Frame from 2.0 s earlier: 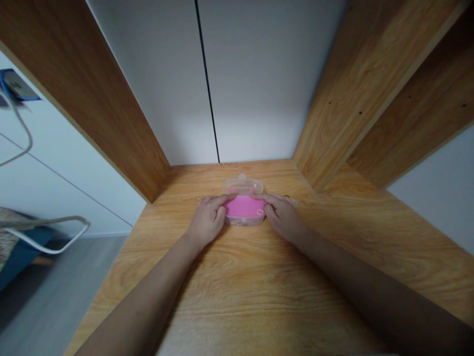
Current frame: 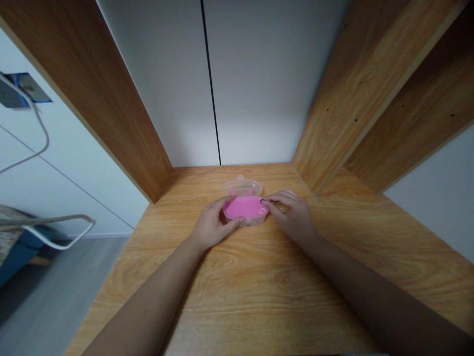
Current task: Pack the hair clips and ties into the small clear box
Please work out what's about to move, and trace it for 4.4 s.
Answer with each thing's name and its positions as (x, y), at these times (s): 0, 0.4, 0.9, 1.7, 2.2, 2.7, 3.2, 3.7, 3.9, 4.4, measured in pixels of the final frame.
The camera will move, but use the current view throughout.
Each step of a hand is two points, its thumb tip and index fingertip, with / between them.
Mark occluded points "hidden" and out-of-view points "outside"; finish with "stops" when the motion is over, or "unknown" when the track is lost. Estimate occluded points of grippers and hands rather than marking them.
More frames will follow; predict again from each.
small pale hair tie: hidden hidden hidden (283, 209) (283, 209) (283, 209) (283, 209) (282, 209) (283, 209) (275, 199)
right hand: (265, 202)/(263, 202) (265, 201)/(262, 200) (264, 201)/(261, 201) (287, 188)/(283, 189) (294, 200)/(294, 204) (287, 198)/(286, 199) (288, 198)/(283, 197) (286, 209)/(282, 209) (284, 209)/(283, 208) (277, 199)/(276, 200)

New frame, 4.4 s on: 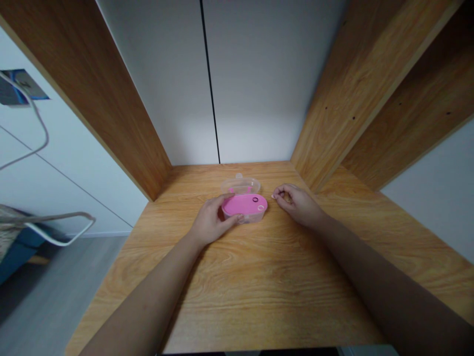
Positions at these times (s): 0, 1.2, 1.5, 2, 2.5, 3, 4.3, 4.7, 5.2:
small pale hair tie: (273, 197) (264, 200) (262, 204) (262, 204) (262, 204) (262, 204) hidden hidden hidden
small pale hair tie: hidden hidden hidden hidden (293, 204) (263, 196) (247, 203) (242, 205) (242, 207)
left hand: (241, 216)/(235, 196) (242, 216)/(236, 195) (242, 217)/(235, 196) (242, 217)/(236, 196) (242, 217)/(235, 196) (242, 217)/(236, 196) (242, 217)/(236, 196) (243, 217)/(237, 195) (241, 217)/(230, 187)
right hand: (275, 196)/(274, 198) (268, 199)/(262, 200) (295, 189)/(287, 188) (290, 197)/(291, 199) (294, 203)/(298, 204) (265, 195)/(263, 196) (249, 201)/(250, 203) (242, 203)/(242, 203) (265, 194)/(264, 182)

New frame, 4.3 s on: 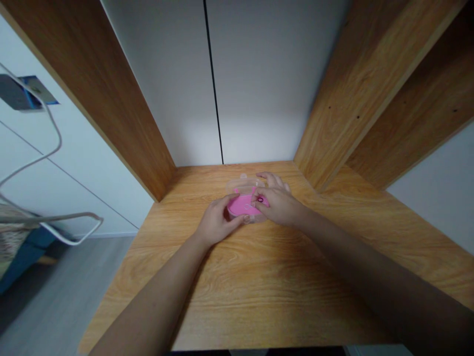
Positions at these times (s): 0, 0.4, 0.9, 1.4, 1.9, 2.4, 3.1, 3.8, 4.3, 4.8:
left hand: (247, 217)/(240, 196) (247, 217)/(241, 195) (246, 217)/(234, 187) (249, 218)/(223, 181) (248, 224)/(231, 183) (248, 222)/(245, 196) (255, 229)/(245, 197) (254, 224)/(245, 198) stops
right hand: (253, 201)/(254, 203) (247, 203)/(246, 203) (269, 194)/(268, 182) (276, 200)/(274, 180) (271, 211)/(265, 192) (264, 220)/(264, 205) (256, 223)/(263, 205) (254, 224)/(255, 199) stops

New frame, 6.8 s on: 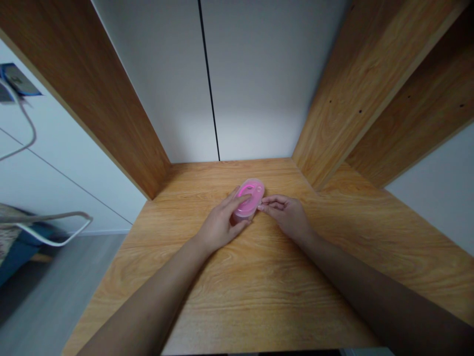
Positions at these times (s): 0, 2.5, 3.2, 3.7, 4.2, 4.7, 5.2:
pink oval tray: (249, 199) (251, 203) (252, 203) (257, 195) (272, 192) (283, 190) (291, 186)
small black hair tie: hidden (262, 196) (262, 196) (270, 192) (282, 193) (291, 195) (296, 195)
small pale hair tie: hidden (249, 205) (249, 205) (254, 197) hidden hidden hidden
right hand: (258, 206)/(261, 204) (262, 213)/(260, 186) (259, 216)/(264, 187) (265, 206)/(273, 178) unknown

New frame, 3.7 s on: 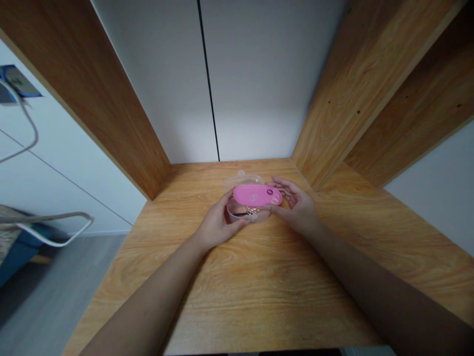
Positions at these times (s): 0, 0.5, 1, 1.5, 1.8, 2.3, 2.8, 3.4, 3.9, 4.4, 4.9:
pink oval tray: (257, 195) (271, 192) (282, 190) (290, 186) (296, 184) (294, 184) (299, 177) (280, 183) (267, 189) (274, 181) (274, 181)
small black hair tie: (270, 192) (281, 194) (290, 195) (295, 195) (299, 193) (299, 195) stops
small pale hair tie: (254, 197) hidden hidden hidden hidden hidden (291, 195) stops
left hand: (249, 222)/(240, 189) (244, 217)/(231, 186) (244, 217)/(231, 186) (244, 217)/(231, 186) (244, 218)/(231, 186) (244, 217)/(231, 186) (243, 218)/(231, 186) (244, 217)/(232, 187) (244, 217)/(232, 187) (244, 217)/(232, 187) (244, 219)/(227, 177)

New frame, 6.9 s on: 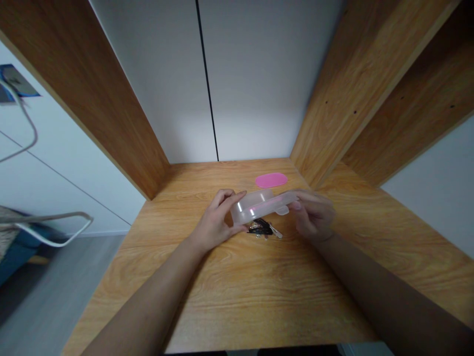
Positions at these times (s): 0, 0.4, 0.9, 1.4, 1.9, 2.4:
small clear box with hinged lid: (257, 206) (256, 198) (242, 196) stops
left hand: (251, 230)/(247, 193) (250, 225)/(243, 192) (236, 205)/(229, 198) (233, 206)/(227, 194) (233, 205)/(228, 195) (233, 206)/(226, 189)
right hand: (291, 205)/(280, 209) (275, 202)/(271, 185) (277, 191)/(275, 181) (262, 235)/(258, 221) (264, 230)/(261, 226) (261, 229)/(261, 228)

